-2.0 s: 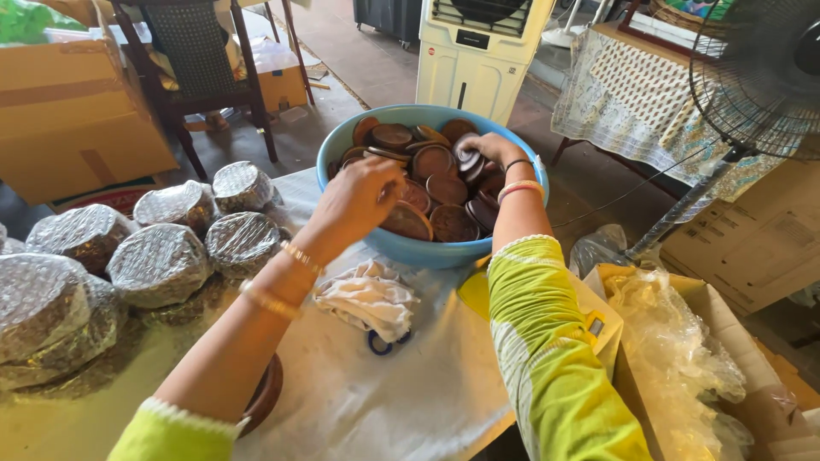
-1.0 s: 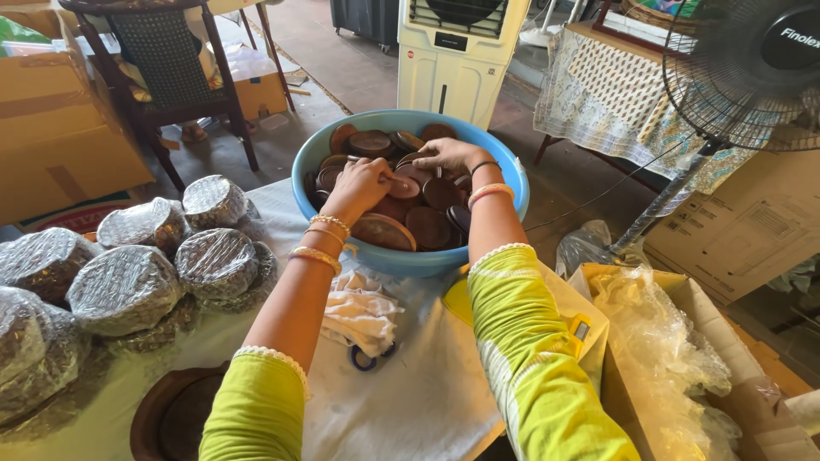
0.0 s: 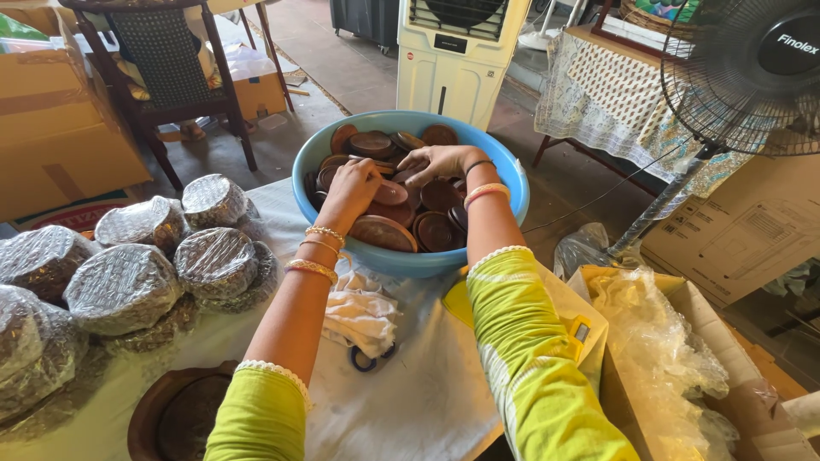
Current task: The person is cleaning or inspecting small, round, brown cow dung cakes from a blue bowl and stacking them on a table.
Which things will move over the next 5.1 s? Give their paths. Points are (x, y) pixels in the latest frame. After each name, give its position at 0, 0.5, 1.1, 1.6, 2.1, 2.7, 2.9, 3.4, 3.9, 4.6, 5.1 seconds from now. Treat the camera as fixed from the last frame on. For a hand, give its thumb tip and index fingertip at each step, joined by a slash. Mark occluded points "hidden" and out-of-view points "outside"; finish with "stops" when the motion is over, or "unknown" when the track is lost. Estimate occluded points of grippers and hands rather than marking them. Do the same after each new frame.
ringed brown clay lid: hidden hidden hidden hidden hidden hidden hidden hidden (398, 147) (442, 154) (450, 157)
left hand: (377, 177)/(378, 177) (384, 190)/(379, 179) (375, 180)/(377, 174) (384, 179)/(374, 177) (382, 180)/(373, 174) (377, 175)/(364, 162) (383, 179)/(365, 162) (379, 176)/(370, 166) (376, 175)/(368, 166) (342, 172)/(332, 149) (337, 175)/(327, 152)
right hand: (409, 189)/(397, 171) (461, 141)/(468, 139) (482, 114)/(486, 113) (440, 188)/(438, 166) (407, 178)/(403, 161) (408, 182)/(404, 161) (410, 190)/(404, 166) (403, 161)/(411, 165) (409, 150)/(400, 132) (455, 156)/(439, 147) (470, 151)/(449, 149)

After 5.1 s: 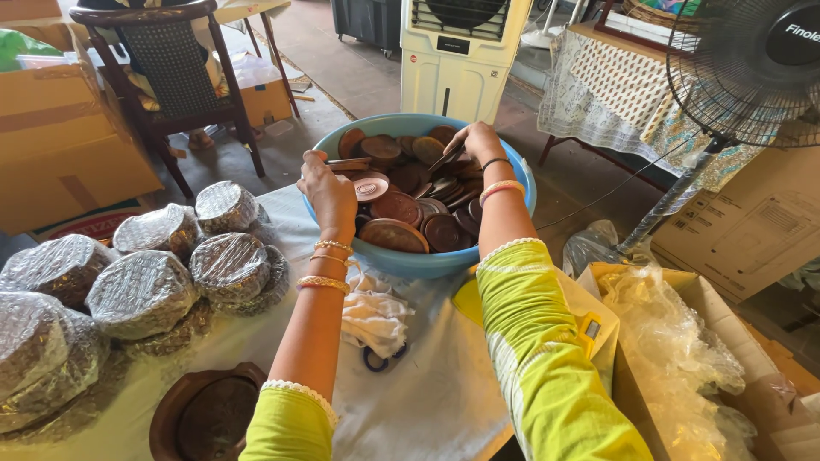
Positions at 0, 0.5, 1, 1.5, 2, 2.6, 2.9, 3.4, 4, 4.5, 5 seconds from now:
left hand: (334, 180)/(323, 157) (347, 176)/(346, 168) (349, 174)/(346, 166) (351, 173)/(350, 165) (352, 171)/(351, 164) (352, 173)/(349, 167) (351, 172)/(348, 167) (354, 170)/(348, 165) stops
right hand: (466, 152)/(445, 150) (431, 134)/(412, 132) (394, 178)/(389, 176) (404, 179)/(398, 177) (399, 184)/(391, 180) (405, 164)/(386, 162) (394, 169)/(366, 174) (398, 172)/(373, 165) (399, 157)/(378, 158) (398, 167)/(393, 165) (403, 177)/(391, 167)

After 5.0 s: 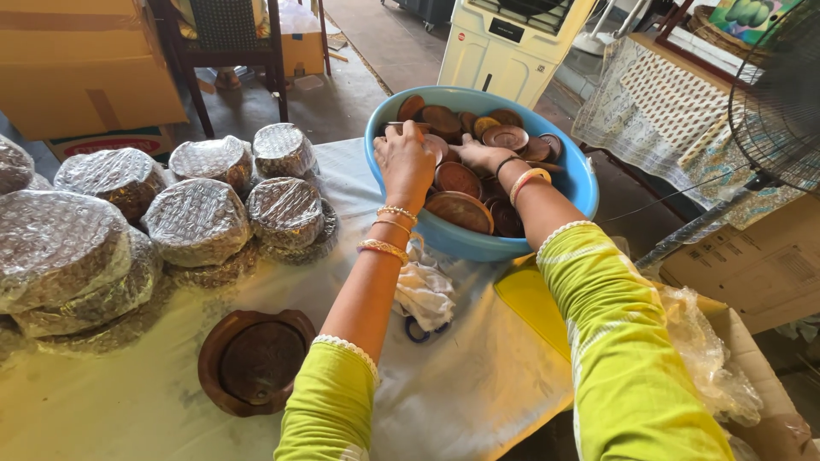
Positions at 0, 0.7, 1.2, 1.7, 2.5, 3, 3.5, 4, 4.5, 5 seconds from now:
right hand: (453, 161)/(440, 148) (460, 154)/(450, 147) (463, 158)/(471, 140) (455, 165)/(434, 158) (457, 132)/(427, 143) (458, 150)/(429, 135) (465, 151)/(432, 137) (467, 146)/(436, 130) (442, 125)/(426, 150) (443, 151)/(428, 147)

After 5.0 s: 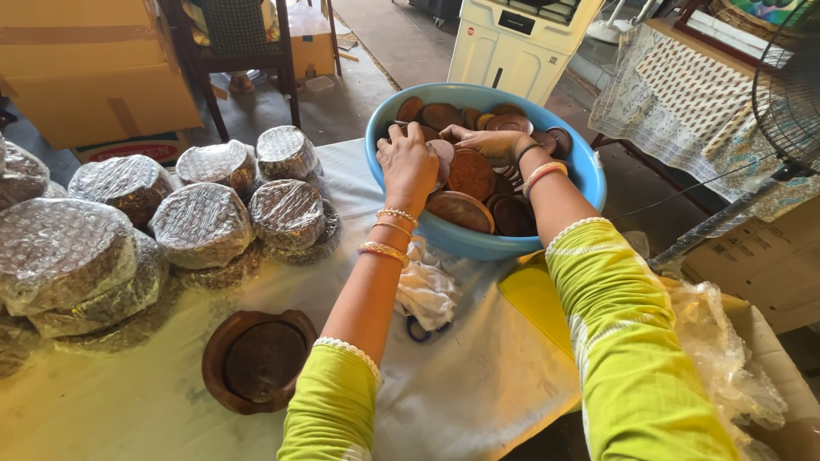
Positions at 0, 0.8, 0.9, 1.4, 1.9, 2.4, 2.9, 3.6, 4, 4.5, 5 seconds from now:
brown patterned clay disc: hidden hidden (466, 144) (466, 124) (456, 107) (319, 198) (259, 330) (267, 329) (262, 332) (295, 268) (442, 211)
left hand: (428, 146)/(416, 133) (427, 149)/(413, 127) (429, 152)/(413, 132) (422, 150)/(412, 142) (401, 117)/(404, 107) (283, 206)/(285, 186) (235, 322)/(238, 298) (239, 331)/(257, 299) (246, 317)/(239, 296) (270, 265)/(264, 246) (439, 201)/(442, 182)
right hand: (447, 148)/(433, 144) (449, 146)/(438, 138) (461, 135)/(452, 130) (482, 122)/(475, 100) (470, 114)/(471, 105) (350, 220)/(342, 214) (282, 327)/(267, 311) (292, 324)/(274, 313) (294, 320)/(279, 305) (315, 322)/(319, 330) (314, 348)/(311, 339)

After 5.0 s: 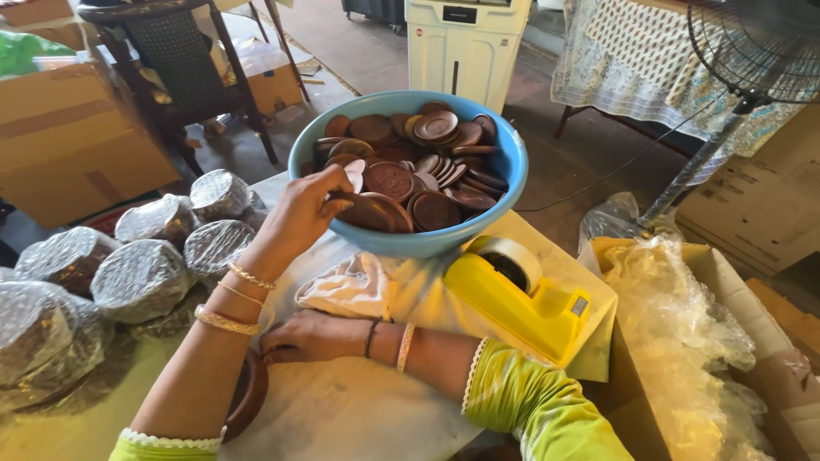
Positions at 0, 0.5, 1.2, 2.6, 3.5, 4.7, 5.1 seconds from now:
dark brown clay disc: hidden hidden hidden hidden hidden (422, 141) (438, 194)
left hand: (347, 204)/(343, 186) (377, 152)/(374, 147) (438, 158)/(442, 151) (409, 208)/(428, 192) (439, 199)/(425, 180) (424, 144)/(423, 115) (435, 201)/(443, 171)
right hand: (268, 365)/(267, 359) (267, 366)/(260, 359) (278, 360)/(260, 350) (269, 375)/(251, 363) (281, 369)/(271, 363) (277, 378)/(251, 361) (267, 378)/(251, 370)

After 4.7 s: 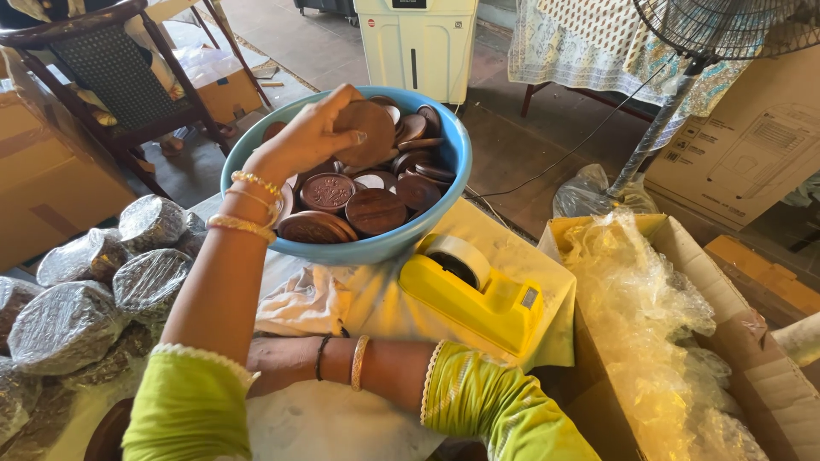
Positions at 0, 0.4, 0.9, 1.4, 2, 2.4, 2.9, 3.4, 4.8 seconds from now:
dark brown clay disc: (364, 134) (385, 190) (309, 201) (93, 388) (172, 374) (218, 367) (122, 372) (136, 449) (138, 400)
white wiping cloth: (302, 305) (302, 305) (302, 305) (223, 354) outside (142, 359) (186, 405) (205, 318) (278, 312)
left hand: (366, 138)/(362, 106) (383, 197)/(389, 164) (302, 178)/(311, 166) (49, 341)/(116, 339) (180, 365)/(211, 332) (207, 359)/(237, 344) (91, 346)/(108, 340) (160, 410)/(167, 396) (143, 379)/(135, 360)
right hand: (244, 398)/(213, 384) (231, 400)/(212, 394) (231, 402)/(228, 395) (281, 342)/(246, 319) (127, 425)/(113, 385) (201, 302)/(200, 320) (216, 331)/(213, 325) (231, 263)/(227, 275) (339, 207)/(340, 191)

